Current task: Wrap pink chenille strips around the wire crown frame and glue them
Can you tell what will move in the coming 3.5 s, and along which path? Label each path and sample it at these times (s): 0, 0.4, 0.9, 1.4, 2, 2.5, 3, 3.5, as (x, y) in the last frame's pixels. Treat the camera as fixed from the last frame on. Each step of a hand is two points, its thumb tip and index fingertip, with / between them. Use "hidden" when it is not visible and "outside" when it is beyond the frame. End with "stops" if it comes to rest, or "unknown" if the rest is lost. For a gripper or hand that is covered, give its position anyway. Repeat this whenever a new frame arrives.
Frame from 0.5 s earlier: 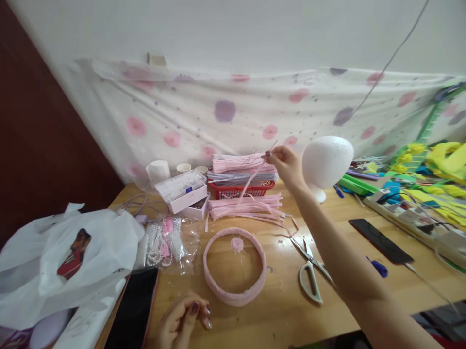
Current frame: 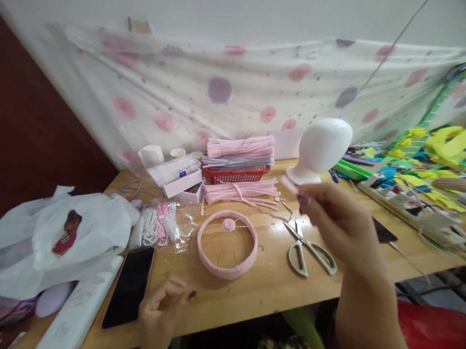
pink-wrapped wire crown frame: (227, 243) (227, 243) (227, 243) (227, 243) (227, 243) (227, 243) (238, 249) (238, 251)
pink chenille strip: (293, 189) (280, 287) (314, 312) (296, 291) (297, 294) (269, 296) (285, 290) (278, 286)
left hand: (195, 287)/(186, 302) (157, 279)/(157, 311) (234, 296)/(236, 298) (234, 292)/(236, 307) (231, 288)/(237, 292) (199, 261)/(198, 249) (215, 275)/(217, 269) (226, 279)/(234, 281)
right hand: (299, 197)/(298, 197) (261, 278)/(257, 287) (250, 297)/(243, 307) (251, 301)/(243, 313) (249, 302)/(236, 301) (251, 286)/(243, 289) (268, 280)/(264, 288) (263, 277)/(259, 285)

